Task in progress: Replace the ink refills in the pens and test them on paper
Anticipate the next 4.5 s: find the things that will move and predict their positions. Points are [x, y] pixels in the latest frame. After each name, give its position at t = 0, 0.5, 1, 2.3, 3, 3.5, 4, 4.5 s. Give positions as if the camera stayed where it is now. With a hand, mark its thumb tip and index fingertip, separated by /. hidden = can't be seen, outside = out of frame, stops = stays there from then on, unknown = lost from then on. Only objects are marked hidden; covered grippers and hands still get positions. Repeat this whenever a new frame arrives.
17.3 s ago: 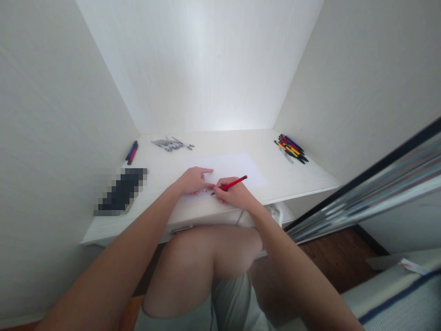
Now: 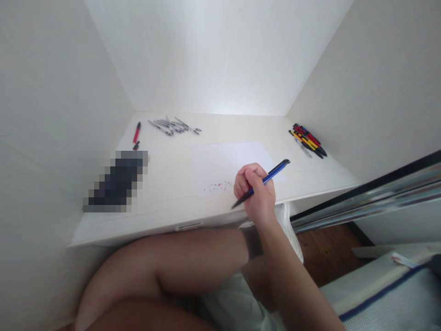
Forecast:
blue pen with black grip: [262, 183] [285, 259] [280, 264] [166, 287] [177, 288] [200, 291] [230, 279] [256, 158]
black pen clicker cap: [285, 163] [272, 213] [272, 223] [160, 250] [176, 247] [191, 262] [213, 190] [227, 146]
right hand: [246, 168]/[238, 173] [271, 238]/[263, 201] [272, 237]/[264, 213] [155, 251]/[153, 288] [171, 246]/[161, 283] [192, 264]/[194, 291] [225, 216]/[227, 253] [237, 126]/[243, 144]

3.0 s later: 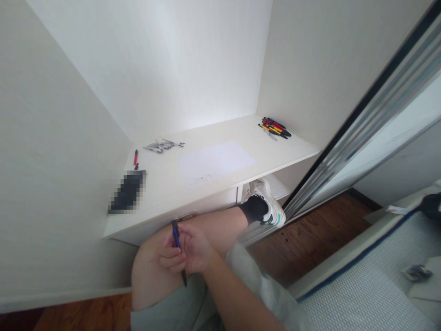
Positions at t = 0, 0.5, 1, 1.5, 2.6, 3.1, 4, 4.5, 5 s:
blue pen with black grip: [179, 250] [191, 242] [208, 228] [216, 149] [202, 139] [200, 141] [199, 137] stops
black pen clicker cap: [174, 224] [180, 222] [190, 177] [197, 147] [201, 156] [199, 156] stops
right hand: [171, 224]/[167, 248] [182, 225]/[188, 244] [200, 192]/[207, 216] [197, 132]/[203, 142] [199, 126]/[200, 136] [198, 128]/[199, 138] [192, 132]/[203, 140] [193, 131]/[202, 139] [193, 129]/[202, 136]

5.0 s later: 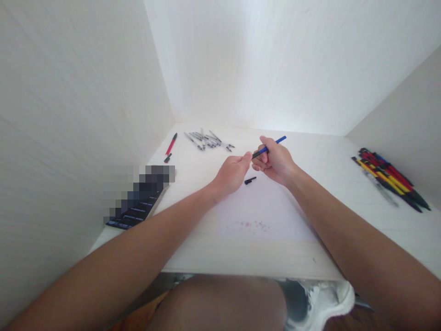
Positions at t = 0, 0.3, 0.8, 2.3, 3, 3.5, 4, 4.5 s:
right hand: [259, 136]/[271, 155] [258, 137]/[272, 156] [259, 136]/[269, 155] [256, 138]/[267, 156] [255, 139]/[267, 156] [255, 140]/[266, 157] [255, 141]/[265, 157] [253, 144]/[264, 161]

